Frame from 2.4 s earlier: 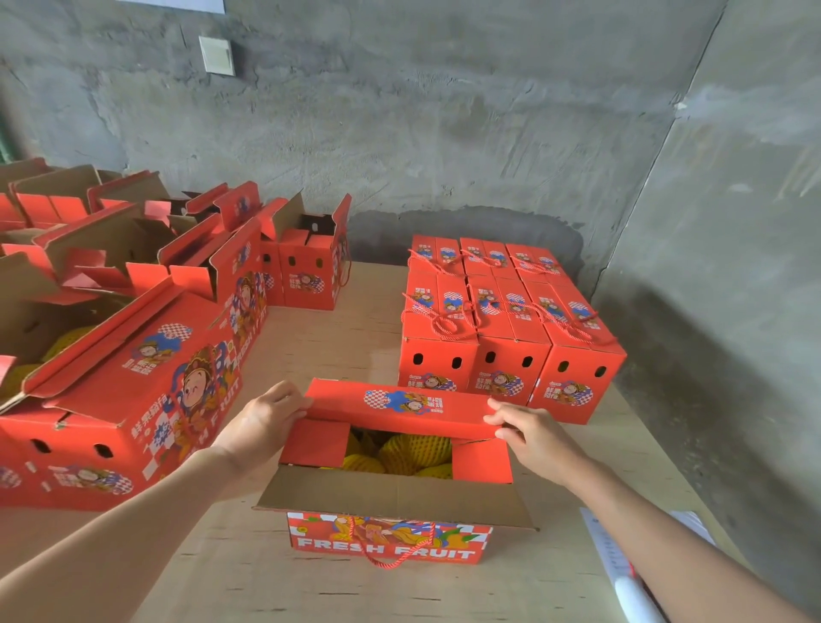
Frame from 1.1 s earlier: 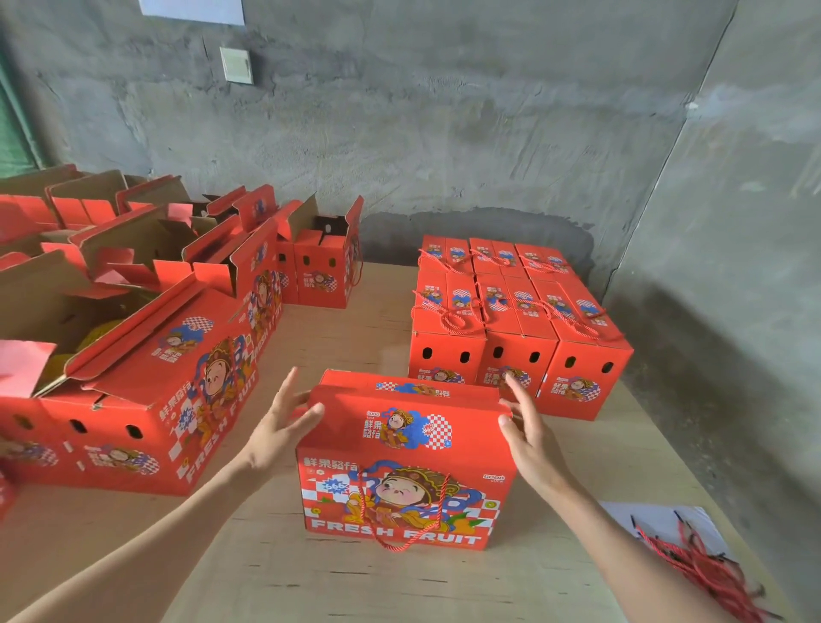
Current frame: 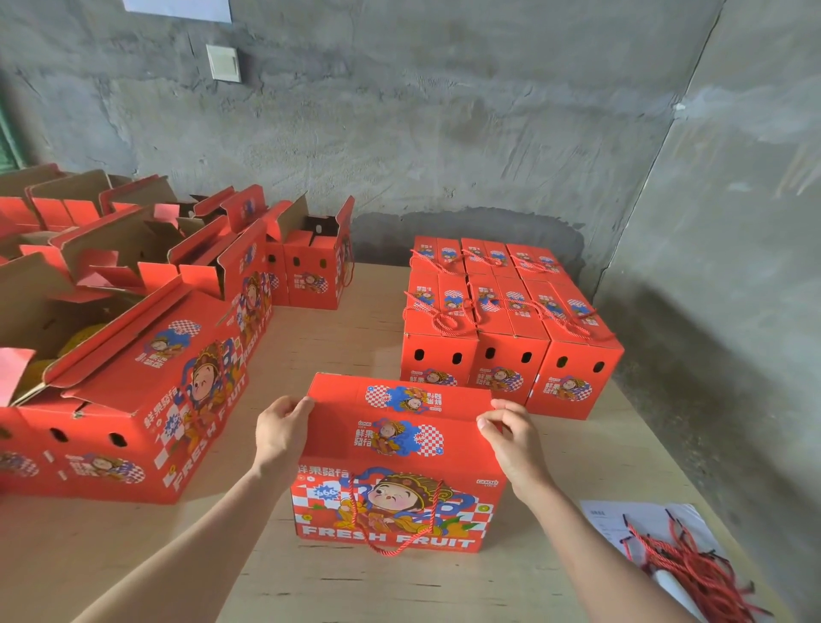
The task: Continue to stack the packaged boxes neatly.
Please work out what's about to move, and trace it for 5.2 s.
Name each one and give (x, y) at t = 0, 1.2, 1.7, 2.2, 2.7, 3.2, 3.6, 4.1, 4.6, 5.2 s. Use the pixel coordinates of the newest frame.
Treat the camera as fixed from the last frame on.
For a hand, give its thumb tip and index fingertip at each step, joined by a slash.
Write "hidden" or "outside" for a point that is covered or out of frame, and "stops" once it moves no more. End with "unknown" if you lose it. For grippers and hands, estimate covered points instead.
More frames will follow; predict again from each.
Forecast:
red fruit gift box with rope handles: (396, 462) (397, 461) (380, 467) (369, 477) (370, 476) (355, 431) (339, 426) (340, 429) (342, 380) (507, 248)
left hand: (307, 393)/(311, 411) (406, 451)/(389, 408) (330, 409)/(300, 390) (304, 408)/(321, 420) (313, 402)/(311, 424) (315, 372)/(305, 362) (302, 377)/(302, 373) (306, 407)/(296, 385) (324, 392)/(271, 308) (509, 283)/(488, 206)
right hand: (478, 422)/(475, 424) (470, 413)/(470, 389) (441, 448)/(445, 464) (415, 392)/(408, 397) (347, 321)/(345, 330) (316, 240)/(326, 249) (307, 253)/(308, 258) (311, 350)/(314, 356) (323, 191)/(322, 184) (520, 118)/(535, 120)

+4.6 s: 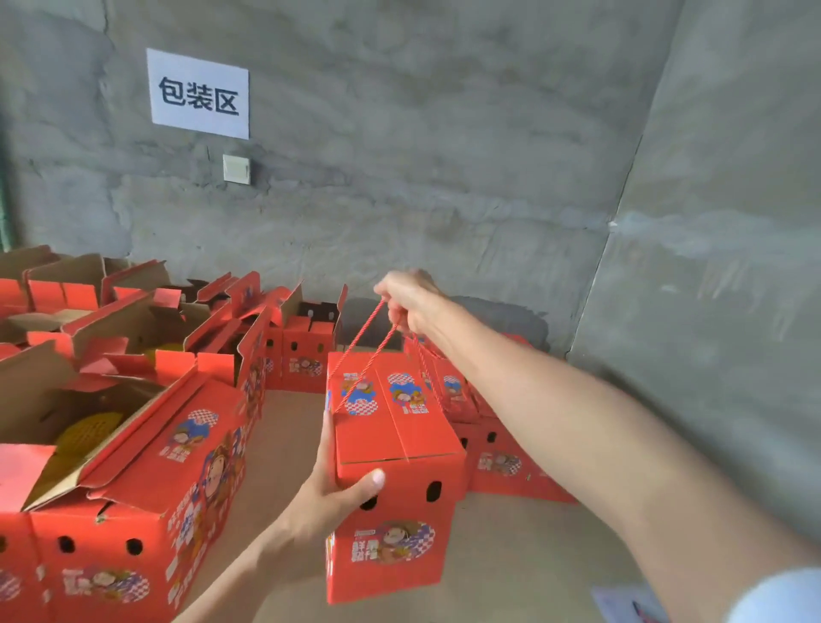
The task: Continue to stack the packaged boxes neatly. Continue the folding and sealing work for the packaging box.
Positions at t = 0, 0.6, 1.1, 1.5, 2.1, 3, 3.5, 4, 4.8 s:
red fruit gift box with rope handles: (391, 469) (500, 354) (536, 354) (527, 350) (518, 330) (523, 323) stops
left hand: (392, 481)/(334, 401) (522, 374)/(503, 311) (550, 351)/(544, 308) (518, 396)/(500, 366) (515, 396)/(499, 375) (488, 433)/(472, 395) (461, 419)/(455, 394) (321, 379)/(326, 370) (256, 358)/(266, 358)
right hand: (379, 299)/(384, 296) (526, 247)/(540, 251) (557, 294)/(558, 296) (529, 365)/(541, 312) (529, 336)/(529, 298) (505, 435)/(492, 395) (471, 407)/(459, 394) (420, 388)/(416, 379) (305, 365)/(309, 354)

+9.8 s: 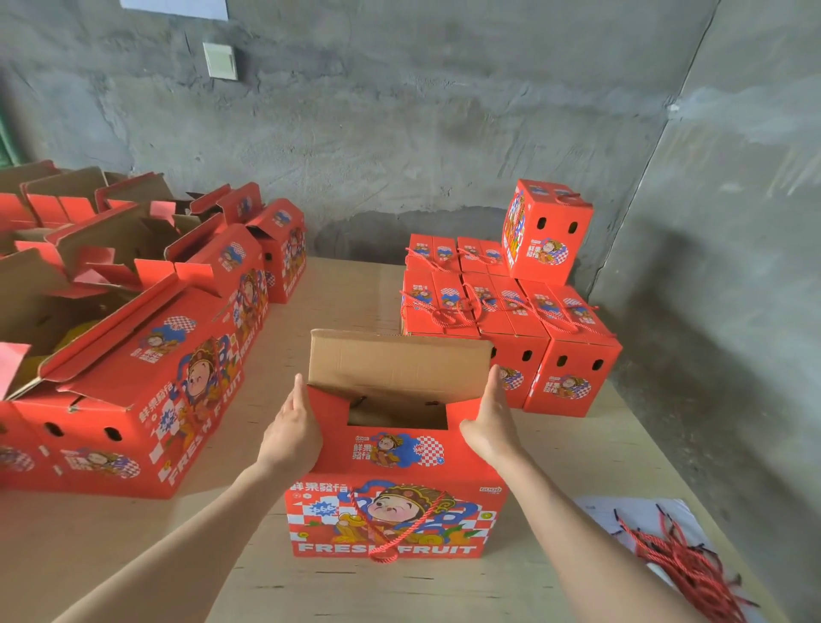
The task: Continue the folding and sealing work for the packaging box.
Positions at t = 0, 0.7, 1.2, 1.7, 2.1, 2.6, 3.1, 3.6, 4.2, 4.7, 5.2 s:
red fruit gift box with rope handles: (395, 459) (396, 472) (395, 472) (396, 472) (395, 470) (400, 471) (397, 472) (370, 462) (351, 463) (352, 479) (349, 432)
left hand: (305, 412)/(295, 373) (360, 420)/(337, 395) (360, 420)/(353, 376) (359, 418)/(358, 377) (355, 407)/(355, 373) (342, 408)/(304, 384) (422, 465)/(404, 420) (296, 406)/(290, 381) (301, 441)/(313, 446) (336, 311)/(337, 347) (306, 387)/(308, 366)
right hand: (468, 417)/(498, 362) (455, 427)/(443, 394) (461, 420)/(442, 393) (461, 421)/(444, 393) (458, 425)/(442, 397) (474, 429)/(486, 389) (452, 422)/(452, 390) (391, 466)/(399, 433) (393, 411)/(375, 420) (329, 365)/(315, 360) (306, 248)/(305, 261)

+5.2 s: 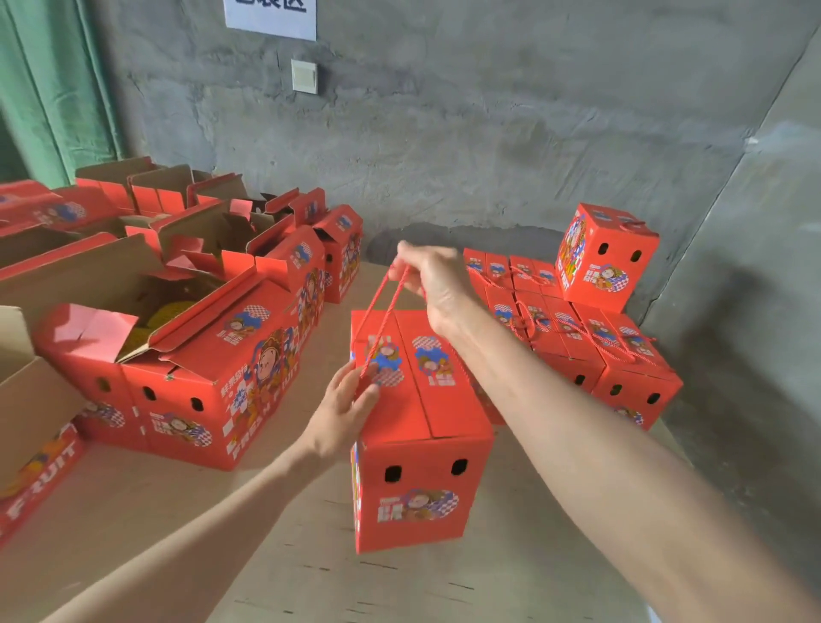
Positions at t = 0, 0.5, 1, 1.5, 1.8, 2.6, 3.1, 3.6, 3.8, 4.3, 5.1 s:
red fruit gift box with rope handles: (416, 430) (397, 425) (394, 428) (389, 427) (384, 430) (390, 397) (469, 274) (560, 272) (561, 291) (549, 285) (555, 256)
left hand: (377, 383)/(378, 364) (367, 412)/(351, 385) (362, 411)/(363, 421) (367, 402)/(380, 402) (370, 389)/(382, 386) (351, 365)/(333, 320) (456, 311)/(436, 233) (546, 291)/(531, 238) (533, 304)/(530, 275) (509, 314)/(503, 294) (479, 314)/(488, 306)
right hand: (394, 255)/(395, 267) (391, 309)/(391, 322) (416, 457)/(453, 430) (408, 408)/(416, 415) (393, 353)/(380, 369) (364, 231)/(365, 238) (486, 132)/(498, 140) (586, 205)/(581, 212) (558, 286)/(585, 246) (566, 304)/(570, 259) (566, 263)/(574, 225)

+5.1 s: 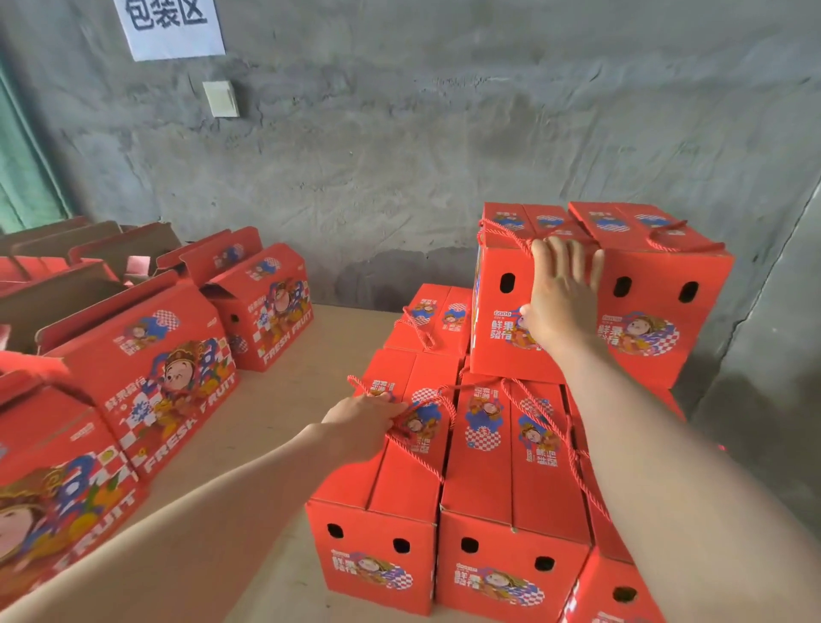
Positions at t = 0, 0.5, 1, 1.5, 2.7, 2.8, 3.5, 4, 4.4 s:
red fruit gift box with rope handles: (51, 488) (51, 488) (51, 488) (51, 488) (128, 595) (149, 615) outside outside outside
left hand: (383, 411)/(408, 390) (394, 424)/(403, 395) (375, 468)/(402, 415) outside outside outside outside outside outside
right hand: (534, 310)/(537, 245) (537, 305)/(544, 239) (433, 439)/(433, 413) (134, 609)/(148, 578) outside outside outside outside outside

